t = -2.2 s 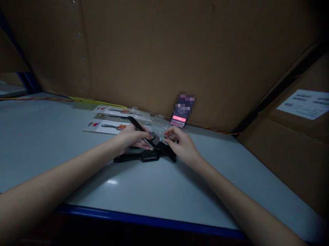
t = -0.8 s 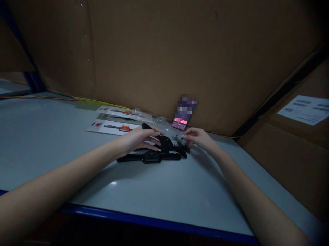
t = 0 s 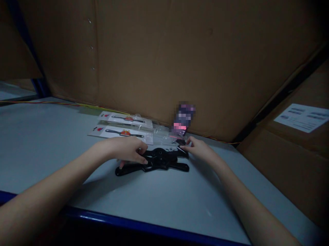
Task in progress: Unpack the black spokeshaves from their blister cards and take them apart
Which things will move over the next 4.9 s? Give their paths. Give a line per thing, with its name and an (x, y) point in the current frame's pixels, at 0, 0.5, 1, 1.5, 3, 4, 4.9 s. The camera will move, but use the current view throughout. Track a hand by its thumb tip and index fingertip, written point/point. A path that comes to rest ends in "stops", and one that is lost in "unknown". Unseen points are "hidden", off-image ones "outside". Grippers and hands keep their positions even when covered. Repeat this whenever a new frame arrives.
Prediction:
black spokeshave: (159, 159) (165, 174) stops
black spokeshave: hidden hidden hidden (129, 121) (119, 91) (171, 124) (179, 140)
printed backing card: (126, 120) (126, 120) (127, 119) (127, 118) (111, 88) (165, 122) (154, 121)
clear plastic blister: hidden hidden hidden (130, 119) (117, 90) (169, 123) (178, 138)
left hand: (147, 164)/(139, 162) (150, 173)/(135, 161) unknown
right hand: (182, 146)/(186, 145) (183, 146)/(187, 145) (184, 144)/(186, 143) (184, 142)/(186, 142) (161, 146)/(159, 132) (192, 127)/(190, 122) (174, 148)/(180, 130)

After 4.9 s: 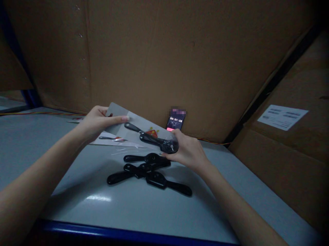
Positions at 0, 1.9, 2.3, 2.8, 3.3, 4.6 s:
black spokeshave: (168, 146) (172, 145) (172, 143) (154, 145) (146, 137) (157, 157)
printed backing card: (142, 128) (116, 132) (110, 134) stops
clear plastic blister: (167, 143) (168, 139) (166, 136) (178, 132) (171, 143) (177, 147)
left hand: (129, 121)/(126, 120) (113, 128)/(106, 125) (166, 161)/(176, 153) (157, 143)/(156, 145) (147, 133)/(149, 135) (159, 146)/(160, 155)
right hand: (165, 153)/(169, 136) (169, 153)/(173, 136) (164, 155)/(166, 136) (173, 139)/(175, 128) (166, 152)/(165, 133) (158, 154)/(160, 156)

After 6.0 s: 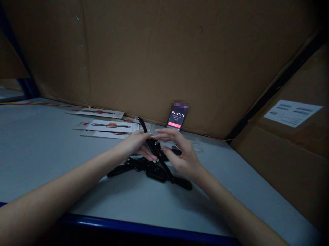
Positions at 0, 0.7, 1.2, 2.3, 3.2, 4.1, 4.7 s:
left hand: (156, 137)/(159, 144) (155, 136)/(159, 141) (155, 135)/(158, 142) (156, 137)/(159, 146) (157, 137)/(159, 144) (158, 142)/(158, 142) (157, 144)/(158, 142)
right hand: (166, 149)/(158, 135) (166, 148)/(166, 129) (169, 146)/(166, 132) (164, 142)/(162, 143) (163, 143)/(161, 138) (164, 147)/(158, 145) (167, 147)/(156, 145)

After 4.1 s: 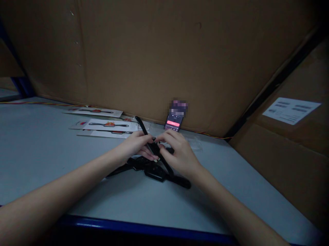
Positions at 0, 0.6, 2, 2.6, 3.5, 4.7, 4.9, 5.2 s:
black spokeshave: (154, 146) (154, 147) (154, 145) (154, 148) (150, 153) (149, 153) (145, 152) (151, 149)
small silver screw: hidden hidden (161, 143) (159, 144) (154, 147) (154, 146) (163, 139) (169, 149)
left hand: (156, 141)/(157, 141) (155, 143)/(156, 142) (156, 141)/(156, 140) (157, 142)/(158, 141) (154, 145)/(155, 152) (153, 146)/(155, 153) (153, 145)/(154, 150) (155, 140)/(153, 141)
right hand: (162, 146)/(156, 144) (165, 147)/(155, 144) (166, 144)/(155, 140) (160, 148)/(156, 147) (163, 151)/(158, 155) (159, 149)/(156, 150) (166, 143)/(162, 141) (173, 149)/(171, 149)

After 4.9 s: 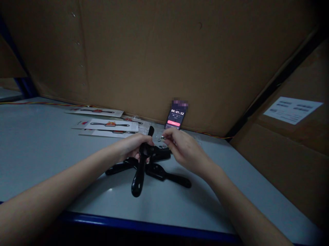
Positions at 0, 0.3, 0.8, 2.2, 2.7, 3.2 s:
black spokeshave: (145, 151) (152, 148) (151, 144) (145, 130) (139, 126) (148, 130)
flat steel blade: hidden (156, 142) (155, 139) (178, 146) (178, 158) (178, 158)
small black cap iron: hidden (155, 147) (154, 143) (180, 139) (178, 145) (177, 150)
small silver screw: (163, 137) (169, 148) (174, 153) (177, 157) hidden hidden
left hand: (153, 144)/(154, 149) (156, 139)/(154, 140) (155, 137)/(153, 137) (145, 131)/(146, 128) (136, 123)/(139, 122) (145, 126)/(149, 126)
right hand: (166, 142)/(162, 140) (173, 148)/(171, 149) (173, 150)/(175, 151) (179, 143)/(179, 142) (176, 152)/(178, 149) (174, 144)/(178, 140)

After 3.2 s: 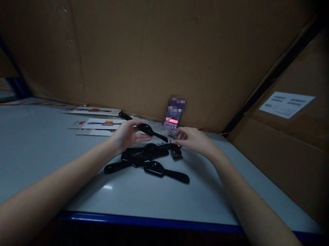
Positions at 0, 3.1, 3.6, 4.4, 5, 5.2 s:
black spokeshave: (145, 128) (161, 134) (161, 137) (152, 139) (144, 129) (144, 130)
left hand: (143, 124)/(147, 124) (127, 187)/(130, 184) (150, 128)/(148, 123) (144, 142)/(144, 143) (143, 130)/(144, 136) (145, 133)/(144, 137)
right hand: (172, 141)/(176, 137) (160, 142)/(161, 136) (161, 144)/(161, 136) (158, 143)/(156, 134) (176, 150)/(176, 145) (176, 160)/(174, 151)

